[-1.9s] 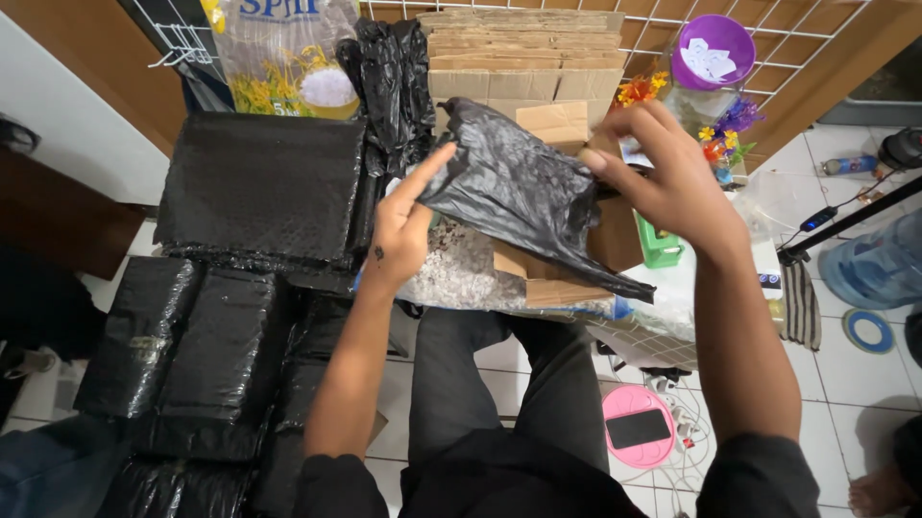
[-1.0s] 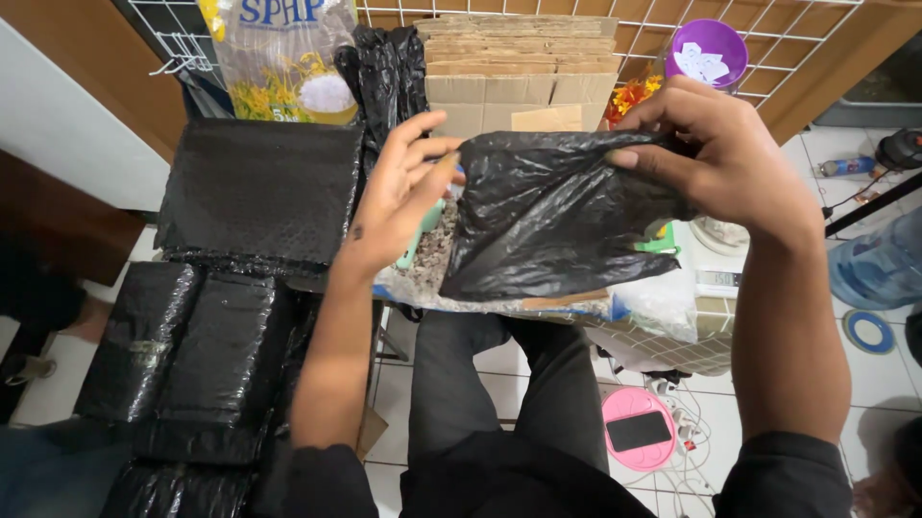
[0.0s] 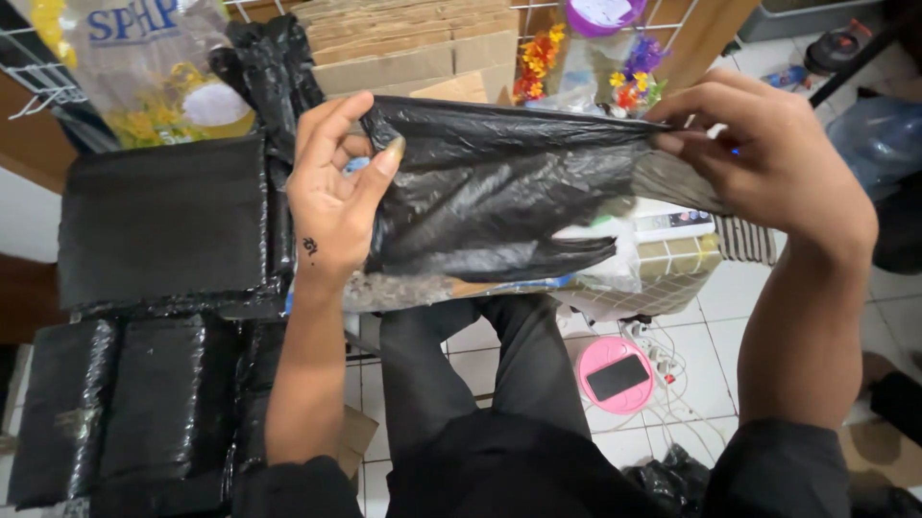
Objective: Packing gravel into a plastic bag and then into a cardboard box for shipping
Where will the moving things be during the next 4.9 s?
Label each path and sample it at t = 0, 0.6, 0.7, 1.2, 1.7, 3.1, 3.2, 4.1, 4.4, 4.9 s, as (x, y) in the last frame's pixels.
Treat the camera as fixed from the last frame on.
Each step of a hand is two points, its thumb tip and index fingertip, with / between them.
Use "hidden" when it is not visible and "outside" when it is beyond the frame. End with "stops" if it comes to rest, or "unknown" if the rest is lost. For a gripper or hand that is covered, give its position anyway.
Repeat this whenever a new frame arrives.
black plastic carrier bag: (497, 187) (529, 201) (527, 207) (523, 237) (460, 253) (507, 213) (514, 209) (516, 177) (490, 166) (492, 159)
left hand: (396, 155)/(370, 102) (455, 175)/(427, 115) (460, 182)/(440, 124) (471, 202)/(462, 153) (406, 223)/(405, 159) (430, 201)/(420, 164) (436, 207)/(423, 155) (438, 199)/(407, 134) (398, 194)/(371, 151) (443, 251)/(427, 214)
right hand: (668, 149)/(658, 122) (829, 316)/(812, 318) (761, 356)/(750, 358) (604, 407)/(604, 413) (598, 394)/(603, 393) (596, 368)/(591, 373) (600, 365)/(594, 368) (587, 266)/(579, 210) (600, 210)/(570, 200) (587, 190)/(569, 175)

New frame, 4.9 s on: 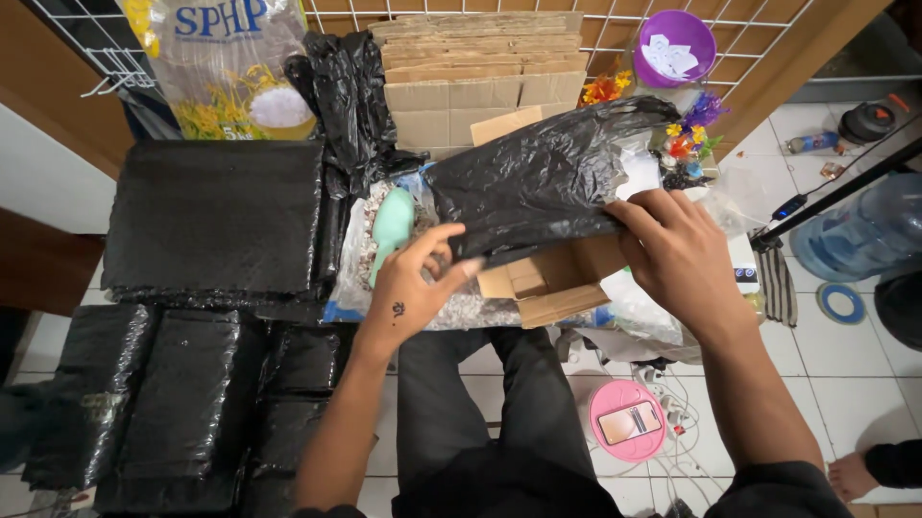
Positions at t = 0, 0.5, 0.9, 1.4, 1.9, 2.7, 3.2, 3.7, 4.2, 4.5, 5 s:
black plastic carrier bag: (533, 184) (527, 178) (548, 190) (533, 216) (525, 205) (522, 213) (519, 205) (521, 206) (519, 206) (515, 171) (516, 178)
left hand: (476, 268)/(463, 231) (419, 236)/(425, 210) (463, 261)/(471, 233) (471, 272)/(484, 243) (449, 266)/(453, 251) (460, 251)/(457, 247) (446, 245)/(435, 235) (438, 242)/(443, 247) (436, 244)/(437, 250) (429, 232)/(427, 242) (420, 233)/(421, 239)
right hand: (623, 223)/(608, 207) (664, 238)/(649, 207) (630, 214)/(631, 181) (441, 158)/(453, 144) (458, 125)/(469, 122) (448, 135)/(463, 125) (460, 148)/(481, 108) (481, 146)/(501, 126) (468, 159)/(485, 93) (487, 295)/(479, 223) (617, 210)/(601, 188)

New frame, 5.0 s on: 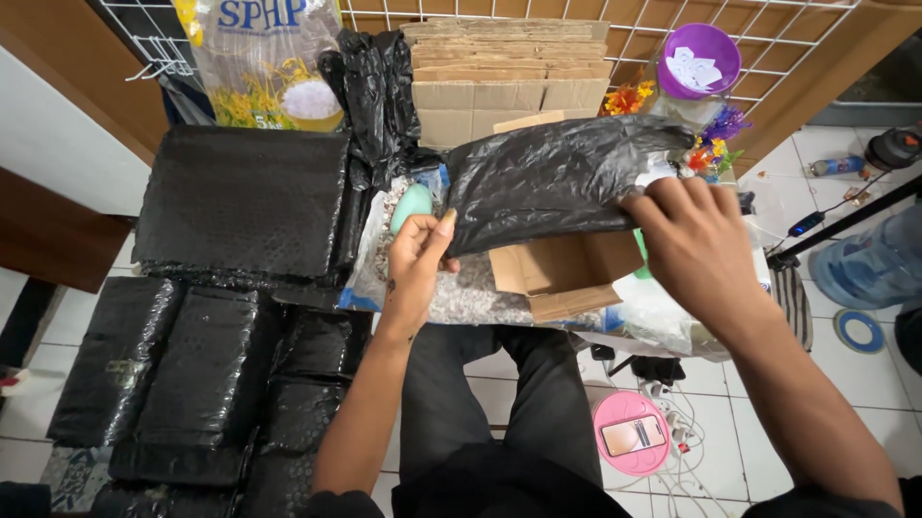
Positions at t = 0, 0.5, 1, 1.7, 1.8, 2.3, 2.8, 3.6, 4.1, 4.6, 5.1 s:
black plastic carrier bag: (547, 181) (562, 187) (561, 189) (550, 207) (550, 207) (552, 210) (549, 223) (553, 222) (554, 219) (549, 221) (548, 214)
left hand: (448, 228)/(448, 234) (478, 246)/(462, 226) (482, 261)/(484, 235) (501, 266)/(477, 232) (508, 245)/(483, 222) (557, 252)/(523, 198) (546, 261)/(509, 192) (517, 236)/(508, 191) (545, 240)/(529, 191) (535, 244)/(511, 198) (525, 238)/(501, 195)
right hand: (646, 220)/(632, 197) (671, 232)/(650, 207) (633, 250)/(635, 197) (542, 225)/(557, 179) (547, 227)/(561, 179) (556, 230)/(571, 180) (574, 216)/(581, 174) (580, 216)/(591, 178) (564, 241)/(573, 198) (553, 208)/(562, 161) (549, 220)/(571, 174)

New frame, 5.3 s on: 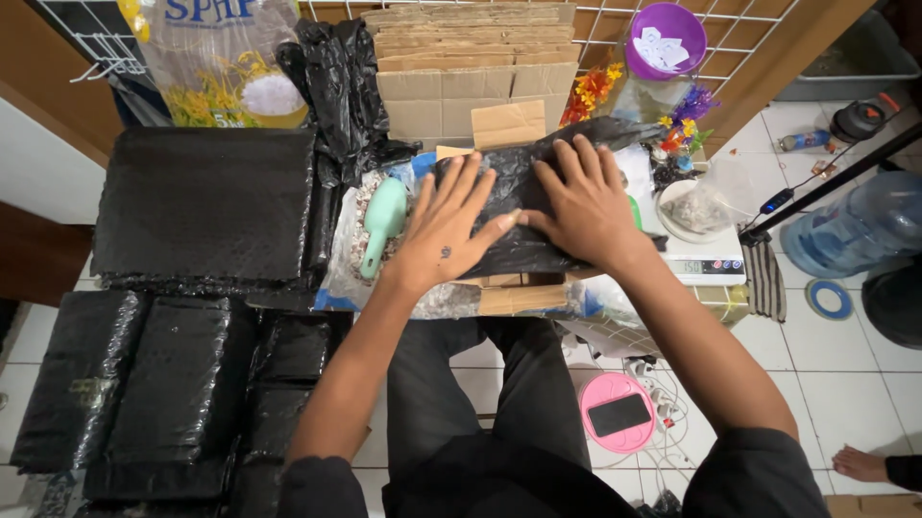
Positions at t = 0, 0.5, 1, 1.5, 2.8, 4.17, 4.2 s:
black plastic carrier bag: (524, 201) (540, 206) (554, 217) (573, 223) (712, 164) stops
small clear plastic bag of gravel: (707, 199) (707, 199) (707, 199) (707, 199) (716, 204) (731, 203) (730, 203)
left hand: (513, 217)/(489, 173) (536, 247)/(509, 195) (523, 233)/(517, 192) (520, 231)/(515, 206) (707, 181)/(697, 170) (739, 168)/(734, 175) (740, 165)/(735, 177)
right hand: (519, 219)/(539, 164) (537, 229)/(549, 174) (545, 218)/(551, 171) (549, 191)/(553, 158) (745, 198)/(741, 198) (769, 189)/(763, 177) (767, 190)/(762, 177)

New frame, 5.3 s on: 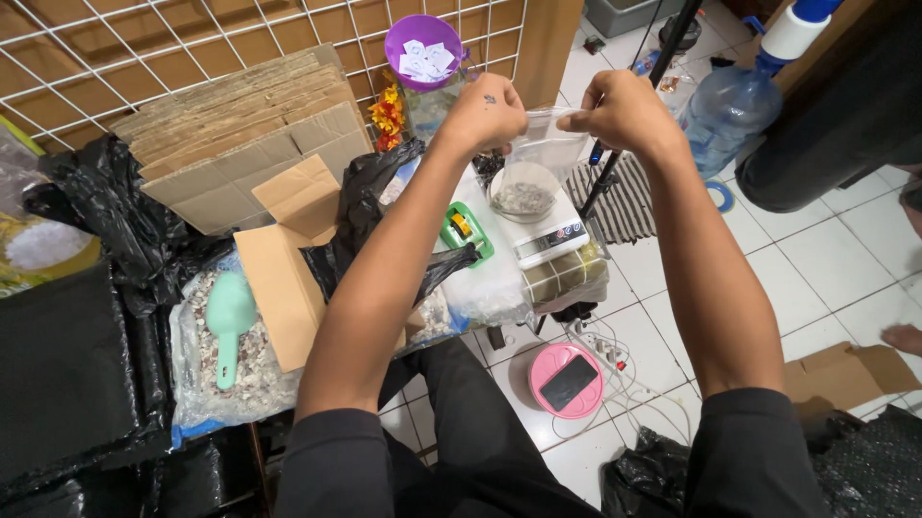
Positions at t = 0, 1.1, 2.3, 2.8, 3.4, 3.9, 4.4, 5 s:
small clear plastic bag of gravel: (536, 167) (535, 161) (536, 164) (535, 167) (545, 154) (508, 115) (340, 185) (191, 276)
left hand: (511, 128)/(519, 128) (512, 110)/(513, 98) (528, 132)/(519, 131) (531, 118)/(516, 126) (527, 91)/(522, 104) (474, 25)/(460, 46) (224, 172)/(151, 74) (208, 306)/(241, 271)
right hand: (567, 127)/(593, 123) (587, 117)/(593, 111) (581, 143)/(589, 117) (597, 116)/(607, 109) (602, 101)/(617, 93) (600, 7)/(612, 5) outside/(469, 18) (143, 161)/(147, 147)

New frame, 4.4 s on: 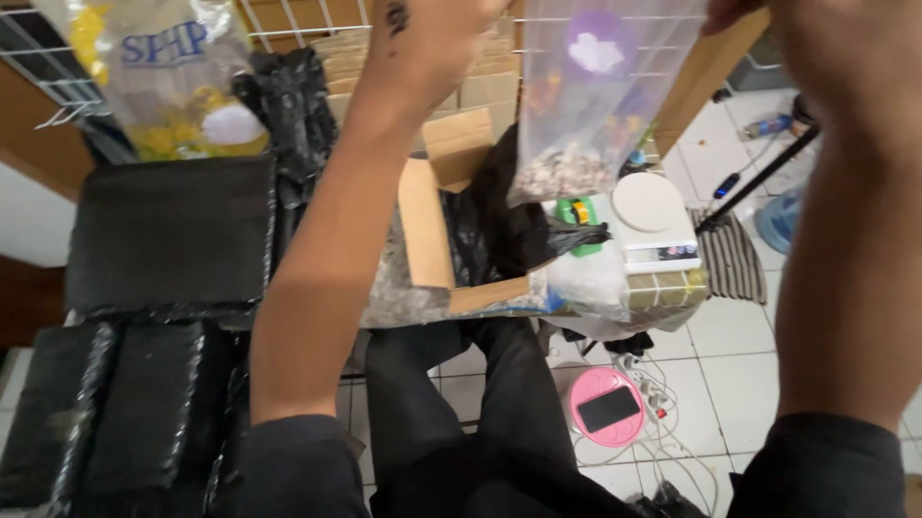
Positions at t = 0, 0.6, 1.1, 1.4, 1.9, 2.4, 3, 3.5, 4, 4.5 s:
small clear plastic bag of gravel: (588, 101) (420, 148) (423, 140) (417, 133) (422, 152) (408, 146) (389, 135) (399, 134) (393, 131) (376, 141)
left hand: (531, 55)/outside (409, 183)/(430, 168) (398, 177)/(422, 162) (394, 177)/(420, 168) (390, 187)/(416, 177) (369, 167)/(396, 151) (351, 140)/(376, 114) (345, 136)/(370, 114) (345, 142)/(395, 164) (365, 164)/(386, 162)
right hand: outside (461, 34)/(467, 24) (496, 30)/(504, 16) (503, 27)/(515, 4) (487, 49)/(516, 22) (487, 114)/(477, 73) (431, 154)/(433, 173) (447, 139)/(448, 161) (441, 127)/(446, 143) (411, 129)/(421, 150)

